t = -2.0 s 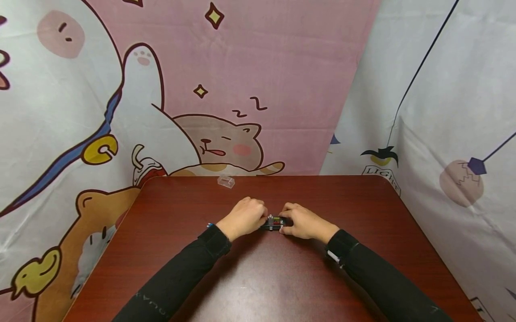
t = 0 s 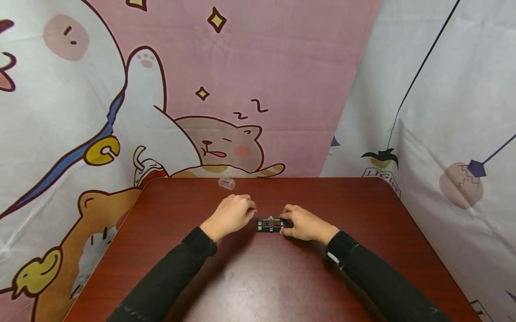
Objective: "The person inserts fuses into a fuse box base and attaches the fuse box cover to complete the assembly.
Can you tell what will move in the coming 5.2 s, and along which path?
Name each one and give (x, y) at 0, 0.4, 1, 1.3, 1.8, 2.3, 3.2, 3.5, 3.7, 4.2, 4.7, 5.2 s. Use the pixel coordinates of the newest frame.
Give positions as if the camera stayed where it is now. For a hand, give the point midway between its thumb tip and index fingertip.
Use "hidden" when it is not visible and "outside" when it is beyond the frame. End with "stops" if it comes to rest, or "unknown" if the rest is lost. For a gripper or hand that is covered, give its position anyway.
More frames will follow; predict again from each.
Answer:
small blue fuse: hidden hidden hidden hidden (212, 224) (212, 225) (211, 223) (210, 223) (210, 222) (222, 216) (235, 209) (256, 210)
left hand: (254, 213) (232, 210) (211, 227) (210, 230) (208, 230) (208, 231) (206, 231) (205, 231) (204, 231) (207, 221) (231, 212) (252, 214)

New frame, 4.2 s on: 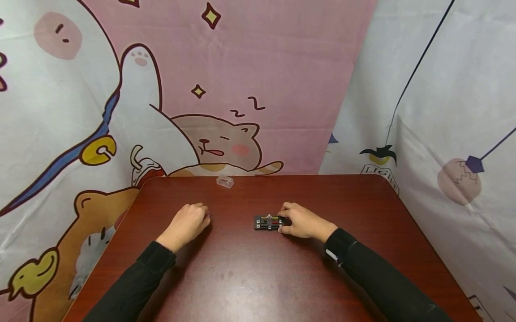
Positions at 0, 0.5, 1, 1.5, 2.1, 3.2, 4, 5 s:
small blue fuse: (220, 215) (233, 208) (254, 209) hidden hidden hidden hidden (264, 224)
left hand: (205, 220) (229, 211) (250, 212) (259, 221) (262, 224) (263, 225) (262, 226) (248, 205)

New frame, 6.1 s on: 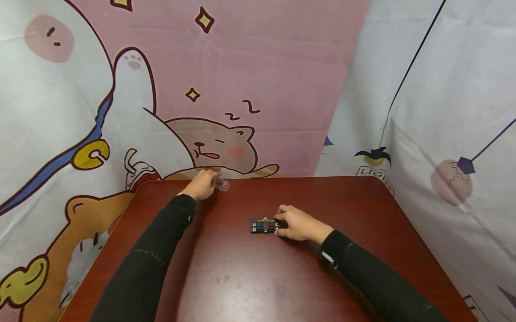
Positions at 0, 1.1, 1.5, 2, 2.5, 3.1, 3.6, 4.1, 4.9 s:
clear plastic fuse box cover: (221, 184) (219, 187) (231, 191) (249, 199) (259, 208) (266, 215) (266, 217) stops
left hand: (216, 179) (213, 187) (226, 192) (244, 201) (254, 210) (261, 217) (261, 218) stops
right hand: (273, 229) (273, 229) (273, 228) (273, 228) (273, 228) (274, 228) (273, 224) (266, 220) (268, 224)

